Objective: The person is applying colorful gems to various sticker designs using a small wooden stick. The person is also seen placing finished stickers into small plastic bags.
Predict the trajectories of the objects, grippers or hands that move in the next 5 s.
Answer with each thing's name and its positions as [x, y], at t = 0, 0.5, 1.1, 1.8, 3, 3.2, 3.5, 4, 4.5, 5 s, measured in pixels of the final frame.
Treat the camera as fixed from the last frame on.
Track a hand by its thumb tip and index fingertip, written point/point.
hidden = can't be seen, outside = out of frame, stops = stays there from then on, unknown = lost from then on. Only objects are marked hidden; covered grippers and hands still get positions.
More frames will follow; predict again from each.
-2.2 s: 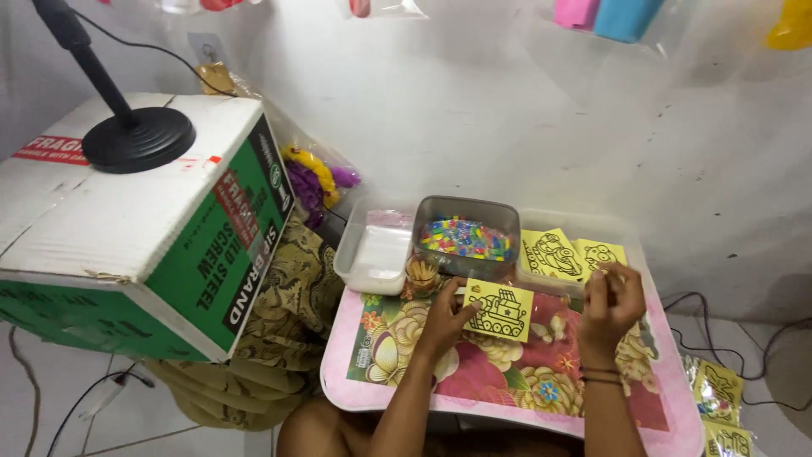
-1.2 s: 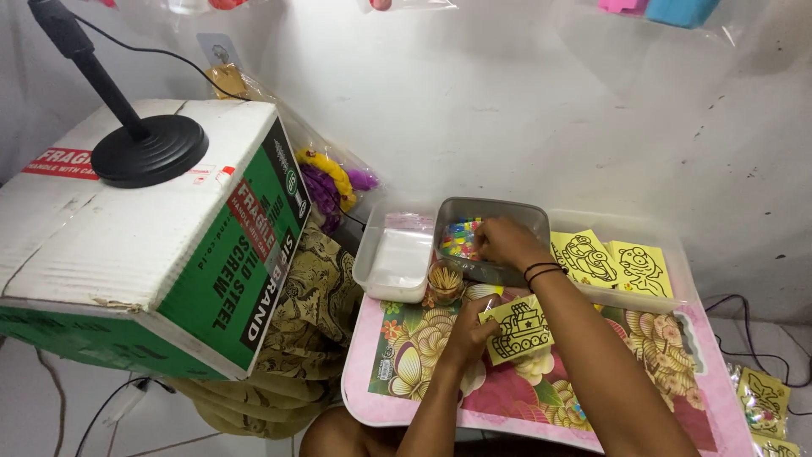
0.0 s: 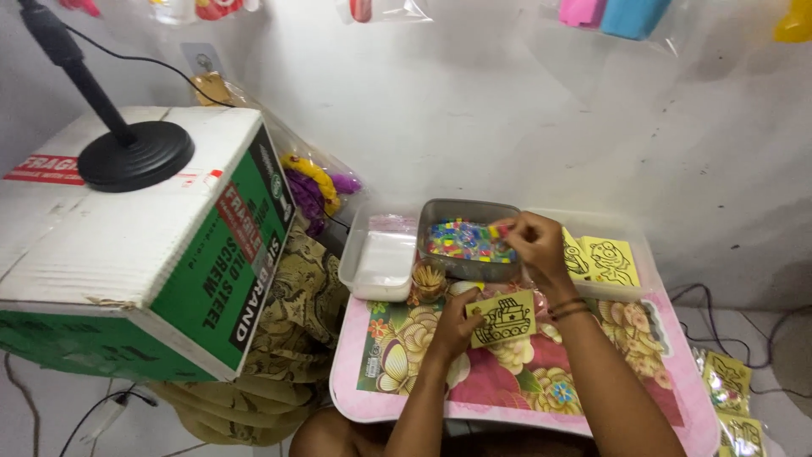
yellow tank sticker card in clear plastic bag: [504, 317] [509, 326] [513, 328] [508, 326] [514, 330] [514, 332] [513, 331] [518, 332] stops
small packet of colorful gems: [501, 232] [614, 317] [564, 337] [527, 311] [508, 310] stops
left hand: [484, 320]/[482, 290] [497, 328]/[491, 306] [504, 331]/[494, 311] [502, 332]/[498, 308] [505, 322]/[501, 323] [504, 323]/[502, 324] [506, 323]/[503, 322] [503, 313]/[495, 335] [505, 313]/[486, 339] [501, 315]/[493, 338]
right hand: [506, 240]/[513, 249] [623, 326]/[631, 316] [587, 340]/[593, 319] [542, 326]/[543, 299] [528, 326]/[528, 318] [530, 324]/[528, 312] [531, 331]/[526, 312] [528, 327]/[528, 316] [534, 320]/[531, 316] [532, 320]/[532, 316]

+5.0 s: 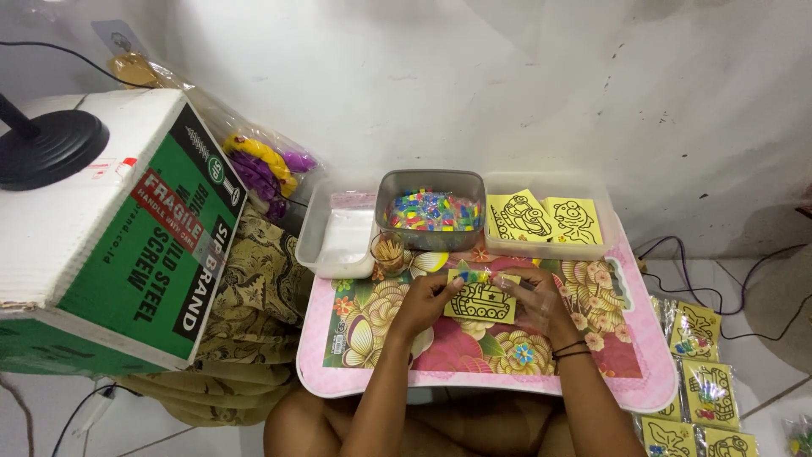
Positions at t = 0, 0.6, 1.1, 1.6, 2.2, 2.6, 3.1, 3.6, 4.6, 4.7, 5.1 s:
yellow tank sticker card in clear plastic bag: [481, 297] [479, 298] [477, 295] [479, 294] [460, 271] [456, 276] [448, 285] [454, 285] [448, 285] stops
small packet of colorful gems: [471, 277] [468, 280] [466, 275] [466, 273] [442, 251] [439, 253] hidden hidden hidden hidden hidden
left hand: [458, 281]/[452, 304] [464, 283]/[446, 309] [460, 276]/[443, 303] [460, 276]/[442, 304] [435, 257]/[444, 275] [434, 261]/[447, 269] [431, 267]/[447, 263] [433, 269]/[450, 260] [432, 266]/[443, 280] [432, 268]/[444, 284] [433, 270]/[434, 291]
right hand: [489, 283]/[490, 279] [490, 286]/[493, 283] [489, 283]/[489, 276] [485, 277]/[488, 272] [561, 242]/[541, 251] [441, 236]/[429, 222] [406, 248]/[396, 244] [406, 251]/[398, 248] [410, 256]/[404, 252] [415, 260]/[408, 258] [428, 269]/[421, 271]

